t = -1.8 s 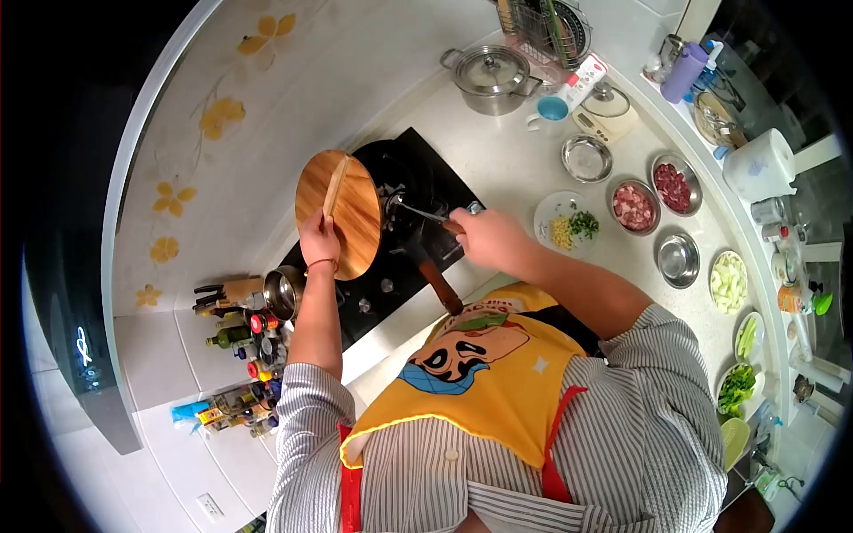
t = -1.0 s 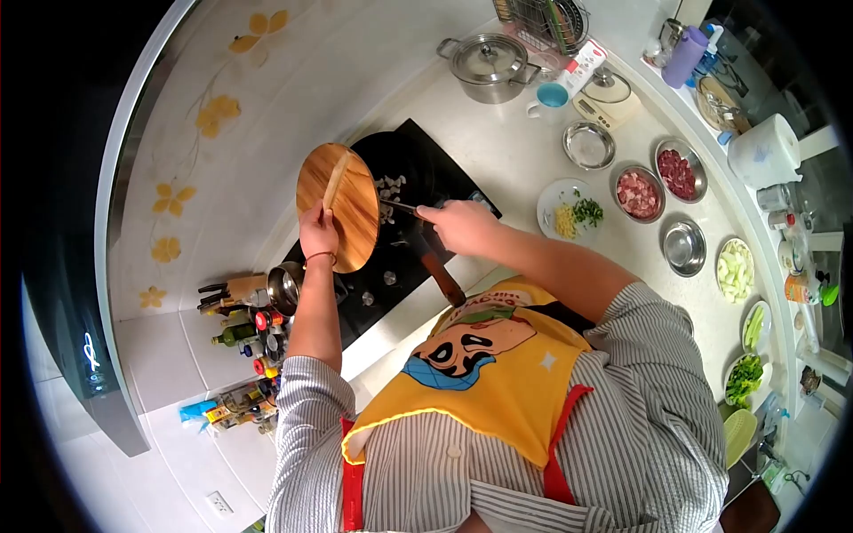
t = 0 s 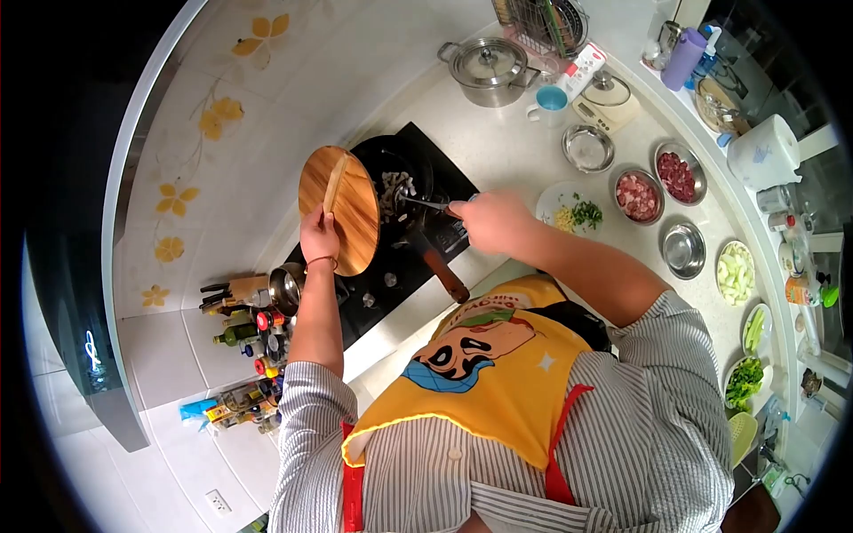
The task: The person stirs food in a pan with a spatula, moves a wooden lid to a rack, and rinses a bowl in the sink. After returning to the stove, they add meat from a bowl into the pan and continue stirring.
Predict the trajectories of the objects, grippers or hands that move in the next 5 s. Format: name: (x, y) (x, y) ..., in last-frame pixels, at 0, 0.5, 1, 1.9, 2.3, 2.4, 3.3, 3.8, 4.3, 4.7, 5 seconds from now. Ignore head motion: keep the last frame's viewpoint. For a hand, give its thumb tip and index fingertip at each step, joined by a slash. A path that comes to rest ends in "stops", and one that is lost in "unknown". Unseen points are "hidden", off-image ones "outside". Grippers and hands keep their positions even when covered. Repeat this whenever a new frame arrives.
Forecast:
round wooden lid: (339, 209) (339, 209) (363, 206) (354, 196) (345, 199) (342, 199) (332, 210) (329, 211) (323, 202) stops
metal spatula with wooden handle: (435, 205) (427, 238) (437, 237) (433, 249) (432, 238) (431, 236) (415, 256) (406, 247) (399, 232) (398, 227) (404, 232)
left hand: (329, 213)/(325, 204) (329, 215)/(325, 204) (353, 208)/(352, 197) (345, 203)/(341, 193) (335, 206)/(329, 194) (332, 206)/(326, 196) (324, 219)/(318, 211) (321, 219)/(314, 211) (315, 210)/(308, 203) stops
right hand: (476, 228)/(469, 221) (451, 290)/(468, 275) (445, 303)/(454, 294) (456, 286)/(474, 278) (462, 273)/(478, 271) (464, 271)/(477, 270) (437, 310)/(454, 295) (432, 304)/(450, 285) (425, 288)/(442, 267) (424, 283)/(442, 263) (428, 289)/(447, 271)

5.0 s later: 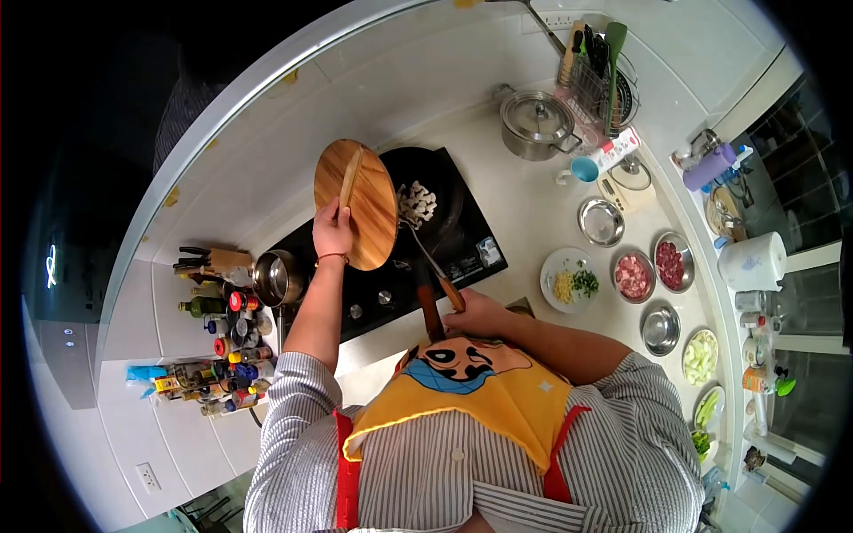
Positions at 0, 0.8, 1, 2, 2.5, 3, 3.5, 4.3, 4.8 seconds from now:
metal spatula with wooden handle: (431, 260) (464, 242) (456, 227) (437, 249) (441, 235) (433, 245) (441, 230) (425, 219) (429, 222)
left hand: (346, 209)/(341, 198) (352, 214)/(348, 205) (354, 209)/(352, 198) (360, 214)/(362, 203) (357, 213)/(359, 202) (352, 213)/(353, 203) (334, 206)/(332, 195) (338, 209)/(335, 197) (341, 211)/(338, 199)
right hand: (443, 322)/(460, 308) (497, 270)/(492, 259) (482, 259)/(477, 249) (450, 258)/(452, 248) (458, 247)/(458, 232) (470, 259)/(466, 242) (461, 251)/(457, 239) stops

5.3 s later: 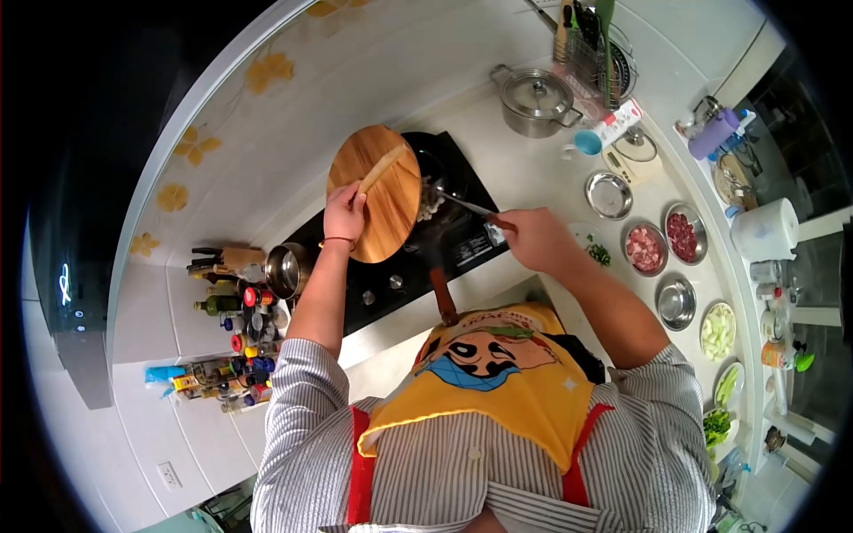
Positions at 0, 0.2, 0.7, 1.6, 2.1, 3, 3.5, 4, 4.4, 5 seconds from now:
round wooden lid: (375, 193) (382, 194) (376, 195) (379, 197) (379, 196) (360, 184) (365, 186) (399, 195) stops
metal spatula with wooden handle: (472, 208) (474, 208) (475, 233) (490, 223) (491, 225) (494, 206) (487, 220) (493, 239) stops
left hand: (362, 195)/(360, 183) (373, 193)/(372, 182) (368, 196)/(368, 184) (370, 195)/(370, 184) (369, 195)/(369, 183) (348, 185)/(346, 174) (353, 187)/(350, 176) (389, 194)/(391, 181) stops
right hand: (507, 231)/(501, 223) (511, 231)/(501, 224) (508, 257)/(504, 254) (522, 252)/(515, 242) (521, 257)/(516, 242) (526, 243)/(531, 211) (519, 253)/(518, 240) (515, 267)/(515, 259) stops

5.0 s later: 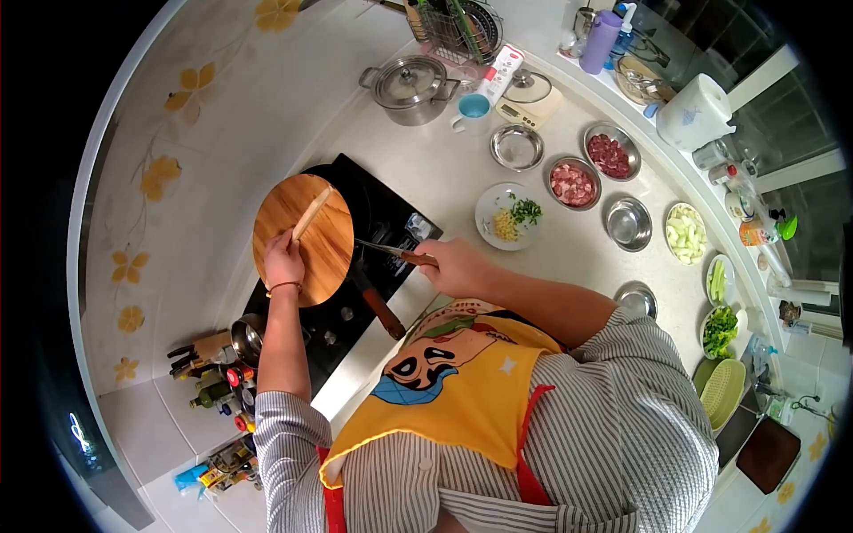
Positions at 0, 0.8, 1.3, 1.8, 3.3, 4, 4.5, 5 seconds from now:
right hand: (425, 268)/(422, 260) (427, 268)/(423, 261) (432, 280)/(426, 268) stops

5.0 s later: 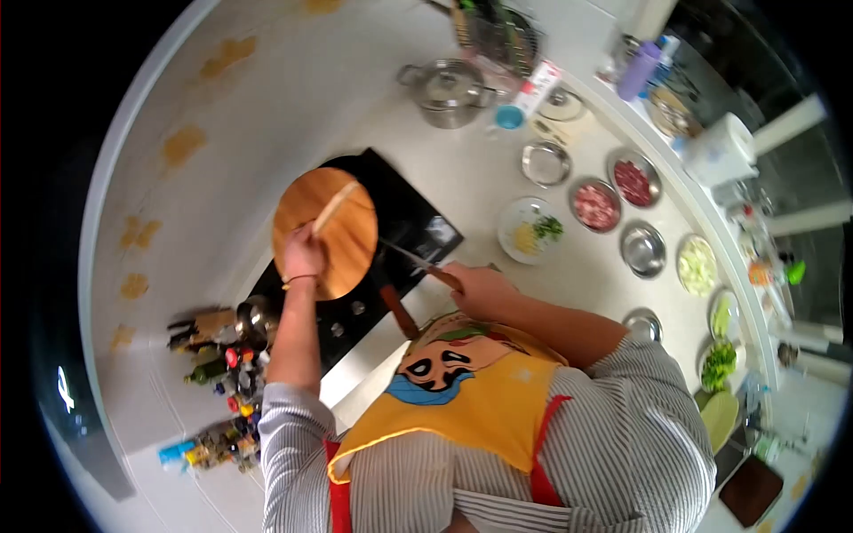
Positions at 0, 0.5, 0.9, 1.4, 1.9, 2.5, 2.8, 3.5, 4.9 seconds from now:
round wooden lid: (325, 232) (314, 238) (306, 241) stops
metal spatula with wooden handle: (417, 260) (407, 259) (404, 240) (382, 247) (397, 235) (374, 225) (382, 230) (374, 227) (396, 234)
left hand: (316, 235)/(316, 223) (305, 240)/(303, 228) (296, 246)/(291, 236) stops
right hand: (457, 292)/(450, 275) (454, 292)/(448, 274) (448, 280)/(443, 259) (418, 265)/(414, 249) (437, 253)/(435, 244) (406, 243)/(404, 231) (422, 245)/(414, 230) (405, 239)/(403, 230) (436, 249)/(429, 238)

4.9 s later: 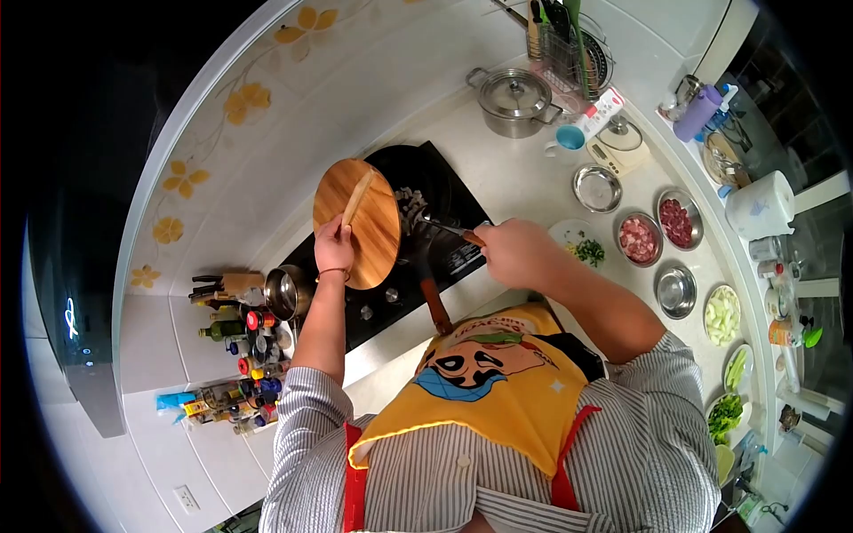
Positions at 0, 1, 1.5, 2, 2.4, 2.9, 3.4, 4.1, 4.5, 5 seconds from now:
metal spatula with wooden handle: (453, 229) (451, 235) (429, 219) (450, 232) (434, 205) (447, 222) (439, 203) (425, 223) (449, 229) (432, 208)
right hand: (490, 251)/(483, 240) (485, 256)/(481, 246) (459, 235)/(459, 223) (488, 252)/(481, 239) (460, 228)/(461, 222) (485, 246)/(481, 239) (467, 229)/(469, 222) (451, 238)/(450, 227) (486, 253)/(483, 246) (457, 230)/(457, 221)

